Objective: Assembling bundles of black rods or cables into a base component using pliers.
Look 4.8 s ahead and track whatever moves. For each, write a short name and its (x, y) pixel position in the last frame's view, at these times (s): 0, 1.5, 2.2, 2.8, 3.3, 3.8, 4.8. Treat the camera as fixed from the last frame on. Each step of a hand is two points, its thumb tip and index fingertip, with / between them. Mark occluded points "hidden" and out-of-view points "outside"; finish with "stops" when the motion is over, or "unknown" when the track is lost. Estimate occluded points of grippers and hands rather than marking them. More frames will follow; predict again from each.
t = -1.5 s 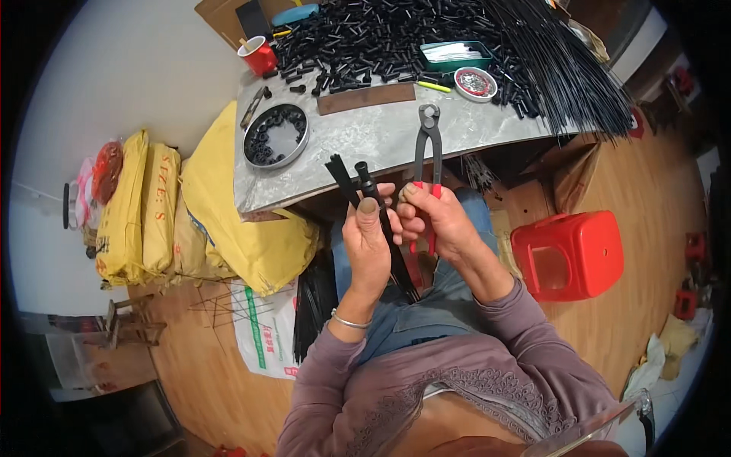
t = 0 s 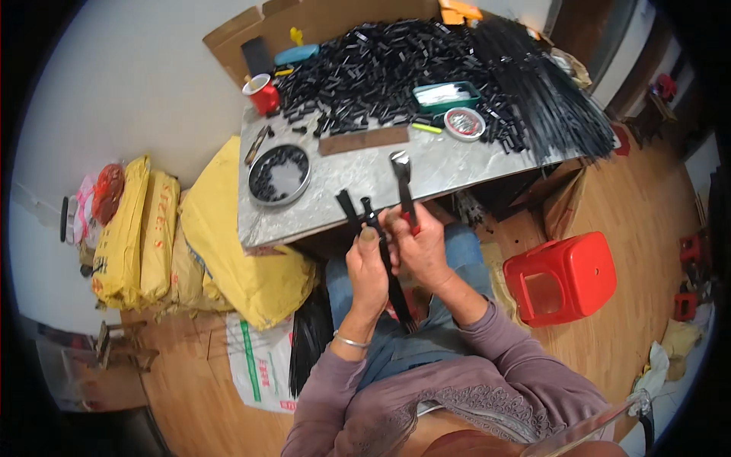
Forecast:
red-handled pincer pliers: (405, 194) (465, 98) (409, 203) (406, 204) (415, 196) (417, 191) (413, 202)
left hand: (366, 227)/(393, 223) (379, 220)/(401, 213) (361, 234)/(385, 226) (362, 234)/(383, 228) (363, 235)/(386, 226) (375, 234)/(390, 227) (366, 230)/(388, 221)
right hand: (393, 216)/(389, 222) (478, 103)/(481, 99) (393, 231)/(377, 230) (388, 232)/(379, 233) (394, 223)/(384, 228) (393, 214)/(391, 221) (393, 228)/(391, 237)

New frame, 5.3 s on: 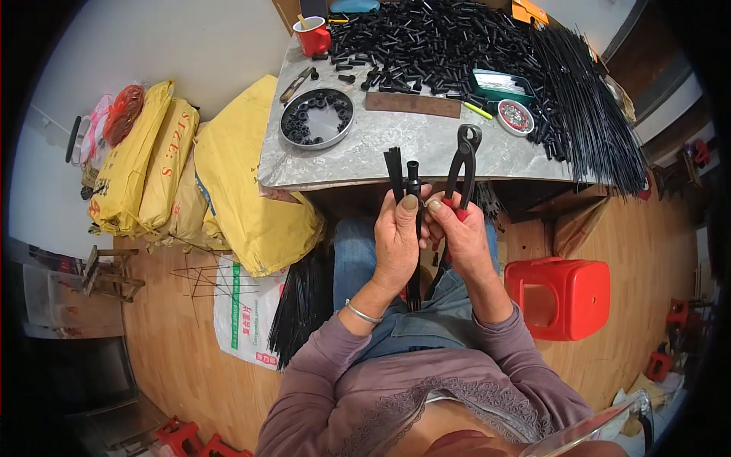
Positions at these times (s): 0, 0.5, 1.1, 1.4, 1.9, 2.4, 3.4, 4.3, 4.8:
red-handled pincer pliers: (460, 181) (464, 183) (458, 196) (466, 246) (477, 257) (470, 248) (455, 152) (464, 142) (464, 142)
bundle of black rods with hub: (411, 226) (414, 227) (409, 227) (414, 227) (423, 224) (415, 225) (399, 178) (522, 233) (433, 245)
left hand: (408, 197)/(428, 194) (413, 197)/(430, 194) (399, 187)/(434, 203) (406, 188)/(436, 213) (414, 187)/(446, 218) (402, 180)/(433, 211) (408, 149)/(405, 156) (477, 259)/(482, 245) (432, 206)/(436, 195)
right hand: (436, 200)/(430, 210) (436, 202)/(430, 210) (454, 226)/(447, 228) (469, 281)/(464, 284) (479, 280)/(470, 292) (475, 271)/(475, 275) (450, 169)/(472, 158) (511, 221)/(503, 225) (416, 243)/(426, 231)

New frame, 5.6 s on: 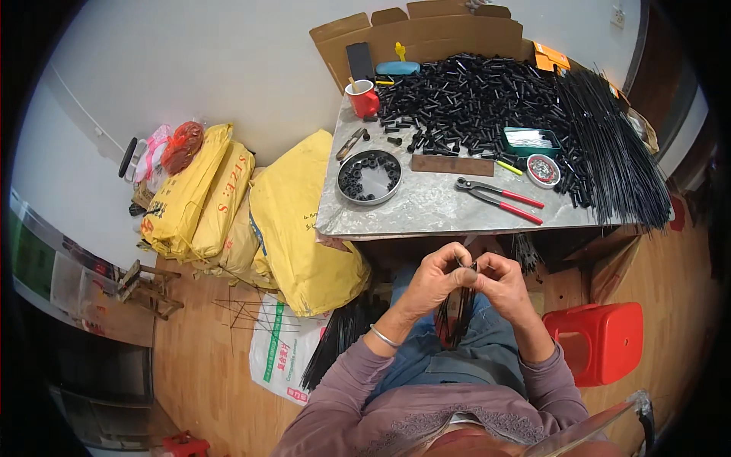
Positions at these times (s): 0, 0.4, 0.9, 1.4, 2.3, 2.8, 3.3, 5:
bundle of black rods with hub: (458, 304) (453, 304) (450, 290) (447, 282) (455, 286) (462, 282) (465, 287) (459, 301)
small black plastic ring cap: hidden hidden hidden hidden (437, 240) (447, 234) (455, 235) (470, 246)
left hand: (476, 276)/(466, 272) (475, 271)/(460, 280) (447, 231)/(449, 244) (388, 166)/(389, 163) (428, 233)/(440, 229) (440, 227)/(447, 223) (449, 227)/(454, 226) (469, 256)/(477, 243)
right hand: (467, 282)/(471, 278) (466, 286)/(470, 282) (451, 269)/(452, 265) (446, 262)/(445, 260) (446, 262)/(444, 265) (452, 260)/(450, 263) (454, 262)/(453, 264) (469, 263)/(471, 268)

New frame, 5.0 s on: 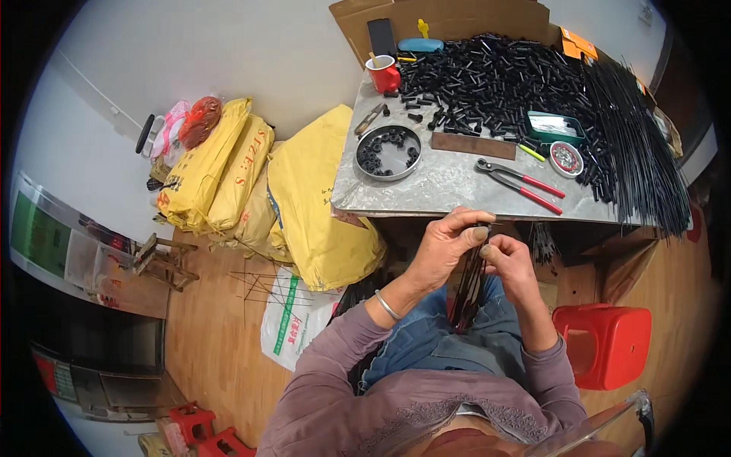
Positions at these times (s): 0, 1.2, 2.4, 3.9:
small black plastic ring cap: (483, 227) (455, 236) (460, 251) (452, 246)
left hand: (482, 237)/(491, 224) (464, 242)/(460, 227) (476, 266)/(472, 256) (445, 237)/(462, 254)
right hand: (483, 244)/(484, 251) (460, 259)/(467, 261) (465, 278)/(467, 282) (485, 244)/(484, 245)

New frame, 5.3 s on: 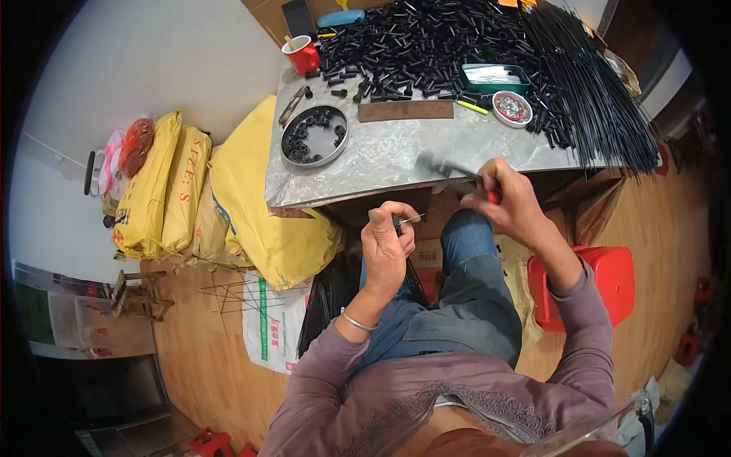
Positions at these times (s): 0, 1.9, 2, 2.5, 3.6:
red-handled pincer pliers: (466, 175) (446, 250) (446, 266) (447, 266) (503, 102)
bundle of black rods with hub: (405, 260) (398, 275) (400, 276) (402, 275) hidden
left hand: (375, 209)/(416, 220) (376, 210)/(417, 234) (378, 210)/(419, 236) (378, 207)/(419, 240) unknown
right hand: (478, 198)/(495, 184) (470, 267)/(464, 255) (457, 286)/(455, 298) (459, 282)/(452, 299) (513, 111)/(514, 105)

